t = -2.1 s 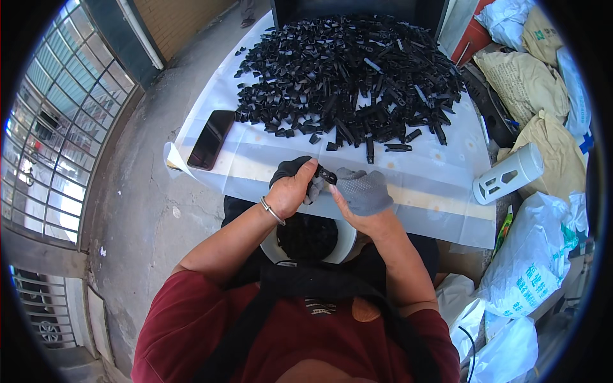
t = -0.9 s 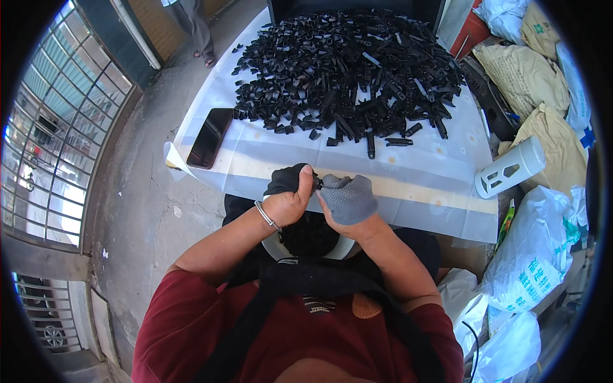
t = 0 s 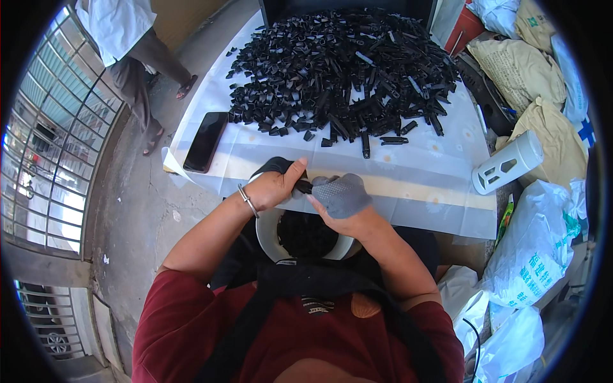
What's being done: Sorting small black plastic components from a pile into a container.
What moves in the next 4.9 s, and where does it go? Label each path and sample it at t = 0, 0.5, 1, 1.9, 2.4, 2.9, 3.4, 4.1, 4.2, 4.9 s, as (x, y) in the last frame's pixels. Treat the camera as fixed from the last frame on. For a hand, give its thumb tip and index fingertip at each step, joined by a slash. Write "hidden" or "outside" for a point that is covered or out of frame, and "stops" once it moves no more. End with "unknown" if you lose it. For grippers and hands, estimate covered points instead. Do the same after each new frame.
long black plastic piece: (365, 145) (370, 136) (339, 166) (325, 173) (312, 188) hidden hidden hidden hidden hidden
long black plastic piece: hidden hidden hidden hidden hidden hidden (314, 182) (318, 168) (320, 165) hidden
left hand: (302, 156)/(304, 171) (314, 146)/(320, 139) (317, 157)/(313, 158) (312, 155)/(315, 172) (308, 160)/(302, 164) (309, 146)/(307, 138) (315, 182)/(314, 169) (309, 153)/(308, 170) (312, 152)/(310, 167) (285, 243)/(283, 232)
right hand: (315, 196)/(319, 192) (368, 151)/(364, 143) (341, 173)/(342, 161) (335, 185)/(338, 177) (325, 183)/(329, 179) (346, 146)/(344, 136) (317, 194)/(315, 181) (326, 180)/(330, 175) (326, 178)/(328, 173) (348, 171)/(347, 155)

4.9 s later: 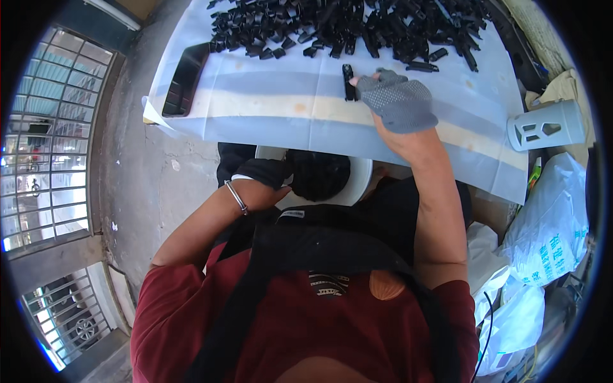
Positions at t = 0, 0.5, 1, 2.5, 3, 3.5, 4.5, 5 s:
long black plastic piece: (350, 82) (354, 90) (364, 85) hidden (341, 126) (371, 106) (330, 130) hidden
small black plastic clip: hidden hidden hidden hidden (309, 204) (347, 108) (317, 128) hidden
left hand: (289, 187)/(287, 175) (295, 165)/(294, 159) (298, 163)/(299, 151) (327, 182)/(329, 173) (304, 206)/(309, 191) (313, 98)/(316, 94) (318, 108)/(322, 127) (303, 76)/(283, 61)
right hand: (363, 101)/(361, 82) (358, 107)/(362, 86) (372, 108)/(373, 95) unknown

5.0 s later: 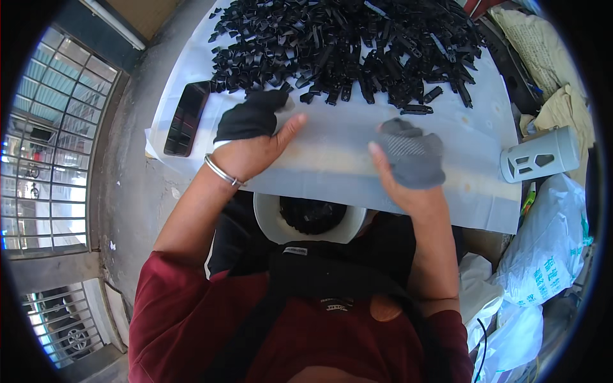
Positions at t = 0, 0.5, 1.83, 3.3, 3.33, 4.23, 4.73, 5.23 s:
long black plastic piece: (417, 109) (393, 113) (353, 144) (315, 168) (316, 176) hidden hidden hidden
long black plastic piece: hidden hidden hidden (400, 98) (400, 98) (366, 125) (350, 139) (324, 177)
left hand: (301, 119)/(281, 101) (311, 100)/(304, 95) (346, 139)/(345, 146) (315, 121)/(300, 125) (307, 103)/(295, 104) (293, 89)/(298, 84) (315, 142)/(316, 127) (320, 173)/(324, 159)
right hand: (376, 152)/(384, 134) (386, 131)/(394, 114) (350, 160)/(357, 139) (333, 166)/(336, 150) (349, 150)/(351, 135) (375, 133)/(381, 113) (360, 148)/(361, 138) (329, 186)/(330, 163)

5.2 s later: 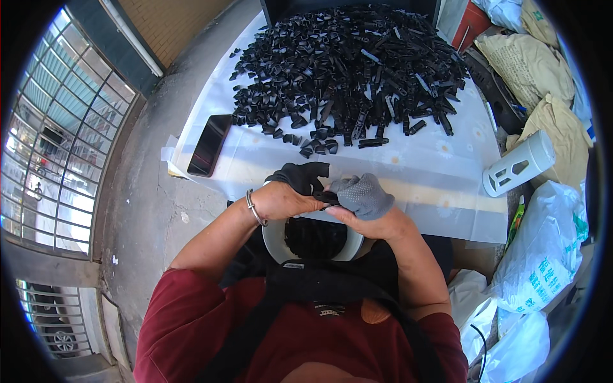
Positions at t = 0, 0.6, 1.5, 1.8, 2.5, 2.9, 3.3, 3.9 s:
long black plastic piece: (327, 198) (334, 180) hidden hidden hidden hidden hidden hidden
long black plastic piece: (373, 143) (373, 143) (353, 148) (347, 149) (327, 169) (319, 176) (327, 176) (326, 180)
left hand: (323, 197)/(327, 186) (318, 163)/(327, 182) (310, 155)/(307, 147) (310, 158)/(309, 144) (318, 170)/(319, 178) (315, 172)/(323, 184) (309, 162)/(316, 183) (308, 162)/(314, 184)
right hand: (331, 207)/(332, 189) (345, 194)/(349, 181) (355, 153)/(363, 147) (353, 172)/(353, 160) (333, 182)/(334, 169) (323, 189)/(328, 173) (338, 188)/(342, 178) (329, 193)/(334, 182)

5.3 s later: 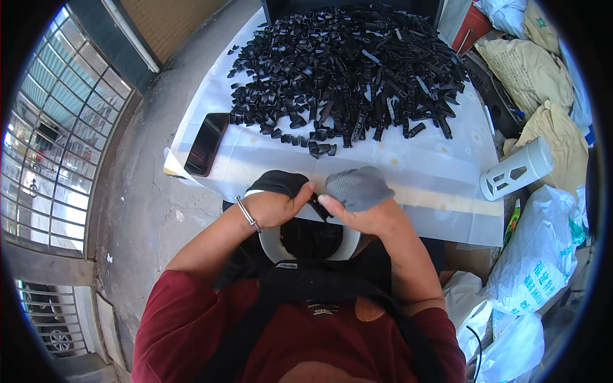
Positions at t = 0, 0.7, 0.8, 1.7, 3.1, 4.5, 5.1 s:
left hand: (312, 180)/(305, 187) (303, 139)/(304, 130) (296, 138)/(298, 131) (288, 153)/(293, 149) (310, 163)/(314, 182) (271, 113)/(269, 105) (304, 130)/(306, 106)
right hand: (336, 192)/(333, 176) (414, 126)/(417, 125) (416, 128)/(421, 126) (383, 118)/(387, 117) (339, 189)/(345, 182) (392, 144)/(393, 141) (357, 160)/(358, 145)

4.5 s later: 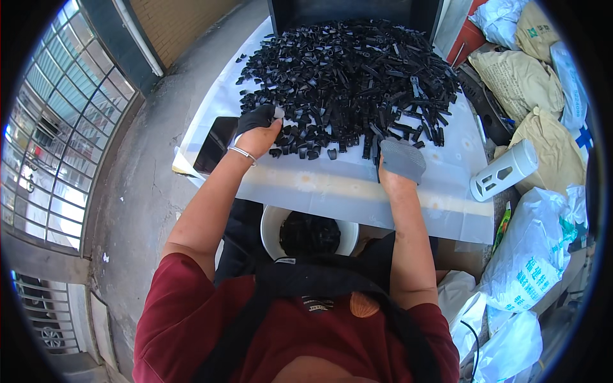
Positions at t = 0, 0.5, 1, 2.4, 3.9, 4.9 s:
long black plastic piece: hidden (355, 156) (342, 169) (329, 188) hidden hidden
long black plastic piece: hidden hidden hidden (380, 174) hidden (353, 170)
left hand: (277, 120)/(276, 112) (308, 136)/(310, 114) (339, 166)/(338, 159) (325, 173)/(321, 186) (333, 151)/(334, 142) (313, 174)/(322, 162)
right hand: (388, 150)/(389, 148) (357, 164)/(357, 150) (337, 177)/(340, 162) (335, 197)/(339, 195) (373, 170)/(378, 169) (357, 182)/(361, 165)

